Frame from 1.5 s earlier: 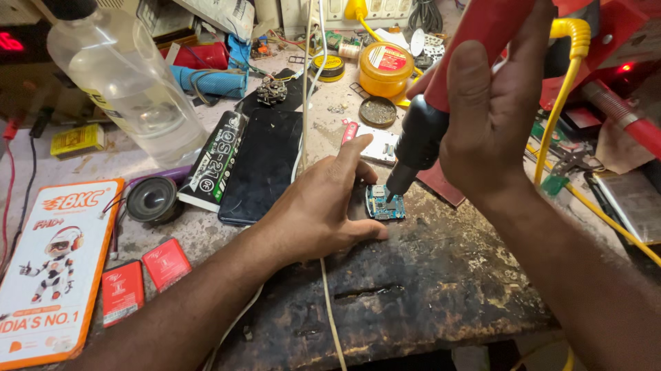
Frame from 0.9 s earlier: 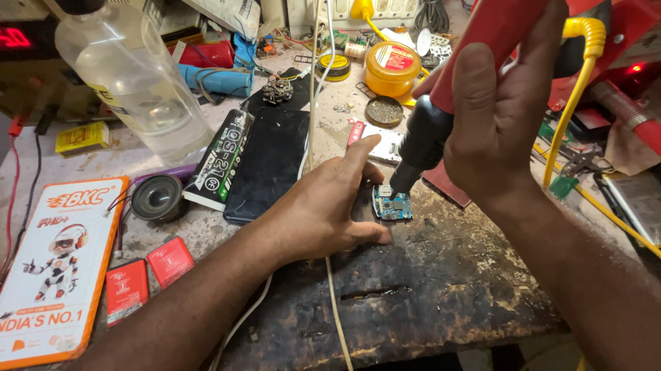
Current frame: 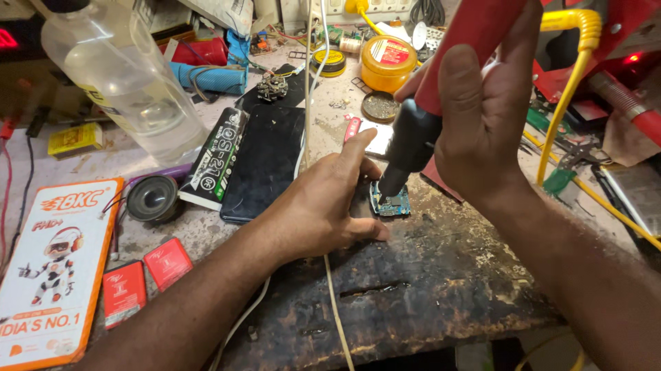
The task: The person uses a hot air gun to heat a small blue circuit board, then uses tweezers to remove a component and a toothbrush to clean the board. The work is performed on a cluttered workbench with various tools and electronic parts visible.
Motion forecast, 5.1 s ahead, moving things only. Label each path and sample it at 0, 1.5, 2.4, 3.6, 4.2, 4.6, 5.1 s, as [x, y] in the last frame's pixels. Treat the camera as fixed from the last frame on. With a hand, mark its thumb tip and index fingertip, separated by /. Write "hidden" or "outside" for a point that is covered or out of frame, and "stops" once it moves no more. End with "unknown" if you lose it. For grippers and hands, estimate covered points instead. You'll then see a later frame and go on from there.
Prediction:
red and black hot air gun: [434, 91] [438, 78] [437, 79] [441, 82] [436, 83] stops
left hand: [389, 240]/[373, 128] [361, 178]/[353, 175] [358, 148]/[357, 144] [353, 185]/[369, 153] [345, 149]/[348, 140] [351, 140]/[352, 145] [348, 113]/[341, 134]
right hand: [456, 61]/outside [458, 43]/outside [458, 48]/outside [465, 46]/[485, 18] [456, 50]/[480, 15] [453, 46]/[477, 21] [464, 47]/[478, 24]

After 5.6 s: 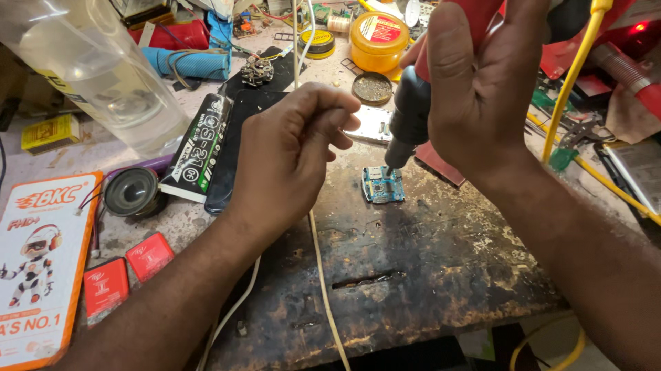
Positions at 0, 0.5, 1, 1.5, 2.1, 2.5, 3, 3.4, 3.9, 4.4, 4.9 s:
red and black hot air gun: [424, 68] [419, 79] [420, 80] [416, 77] [411, 84] [414, 85] [417, 80] [413, 79] [423, 78] [424, 76] [428, 69]
left hand: [342, 107]/[351, 105] [341, 99]/[330, 148] [331, 96]/[340, 103] [323, 101]/[333, 86] [309, 113]/[333, 119] [341, 121]/[345, 113] [333, 107]/[347, 96] [341, 118]/[346, 102] [349, 133]/[351, 116] [338, 138]/[360, 120] [350, 140]/[359, 120]
right hand: [448, 30]/outside [445, 41]/[458, 6] [446, 39]/[452, 14] [444, 44]/[446, 18] [436, 53]/[440, 7] [433, 48]/[435, 21] [432, 38]/[438, 17] [439, 43]/[438, 31] [442, 27]/[433, 53] [434, 24]/[430, 45] [446, 20]/[435, 51]

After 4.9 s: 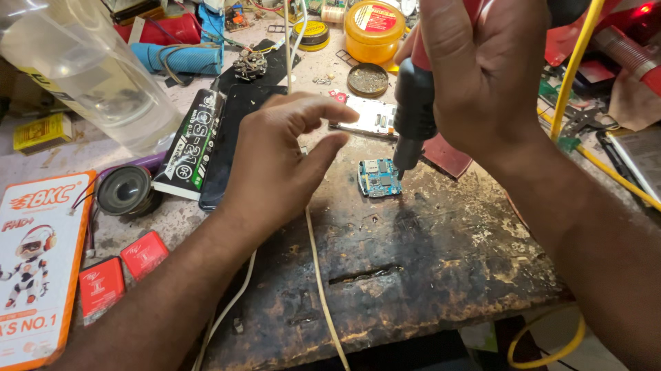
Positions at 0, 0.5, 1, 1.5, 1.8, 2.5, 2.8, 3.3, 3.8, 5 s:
red and black hot air gun: [423, 59] [425, 53] [425, 56] [432, 45] [430, 42] [426, 45] [423, 46] [416, 49] [413, 56] [406, 69]
left hand: [346, 133]/[354, 113] [334, 120]/[340, 109] [348, 141]/[345, 101] [371, 210]/[351, 108] [370, 205]/[354, 112] [372, 207]/[353, 106] [373, 207]/[352, 101] [377, 210]/[352, 92] [372, 215]/[346, 91] [368, 206]/[352, 101]
right hand: [441, 6]/[430, 40] outside/[443, 42] [447, 8]/outside outside outside outside [450, 8]/outside [443, 14]/outside [435, 14]/outside [421, 24]/outside

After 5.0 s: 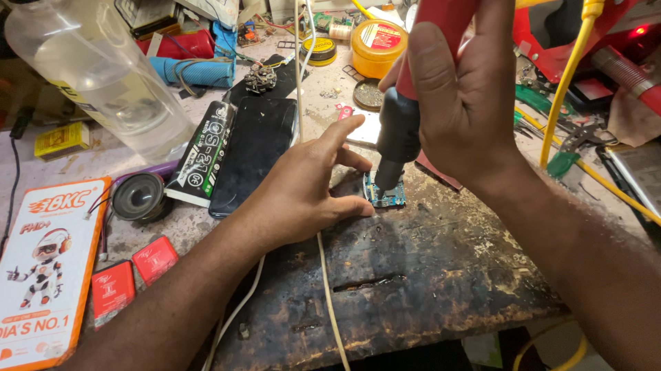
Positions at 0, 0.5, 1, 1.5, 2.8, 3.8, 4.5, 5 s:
red and black hot air gun: [411, 85] [416, 76] [421, 67] [419, 66] [433, 58] [424, 67] [426, 62] [427, 62]
right hand: [425, 43]/outside [441, 39]/[451, 4] [449, 30]/[457, 4] [446, 23]/[455, 6] [456, 18]/[455, 24] [446, 23]/[450, 21] [455, 19]/[452, 44] [447, 12]/[450, 50]

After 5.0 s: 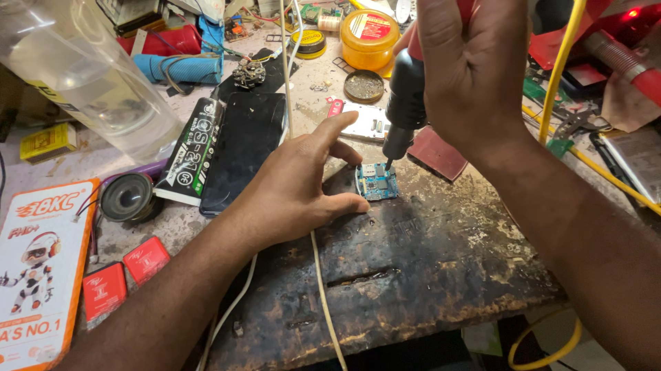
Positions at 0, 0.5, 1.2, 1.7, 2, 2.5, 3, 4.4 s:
red and black hot air gun: [417, 52] [419, 54] [409, 71] [400, 77] [400, 76] [404, 73] [413, 62] [415, 62]
right hand: outside/[440, 39] [440, 4]/[433, 35] [418, 21]/[419, 40] [412, 35]/[414, 13] [413, 31]/[417, 14] [421, 30]/[423, 10] [433, 11]/[433, 29] [431, 15]/[432, 25]

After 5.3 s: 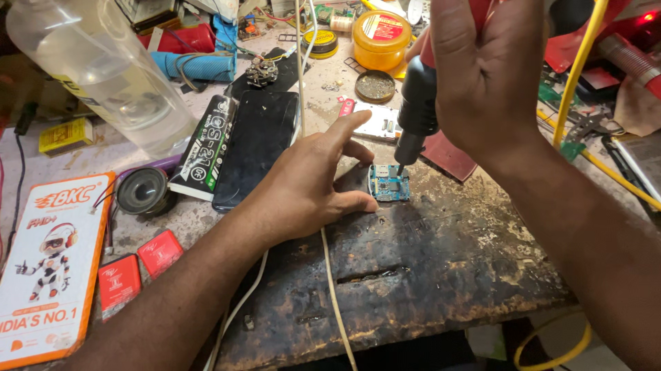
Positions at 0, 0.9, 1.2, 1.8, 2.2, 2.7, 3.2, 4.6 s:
red and black hot air gun: [429, 59] [416, 68] [434, 54] [436, 48] [433, 50] [427, 58] [426, 55] [422, 64]
left hand: [376, 210]/[367, 109] [348, 150]/[365, 108] [352, 150]/[361, 136] [334, 158]/[364, 133] [356, 147]/[360, 130] [353, 145]/[360, 122] [371, 175]/[366, 128] [379, 206]/[376, 130]
right hand: [457, 12]/[457, 29] [444, 25]/[448, 12] [467, 13]/[471, 4] [466, 3]/[468, 32] [462, 8]/[463, 23] [456, 13]/[452, 36] [458, 14]/[456, 40] [448, 20]/[440, 47]

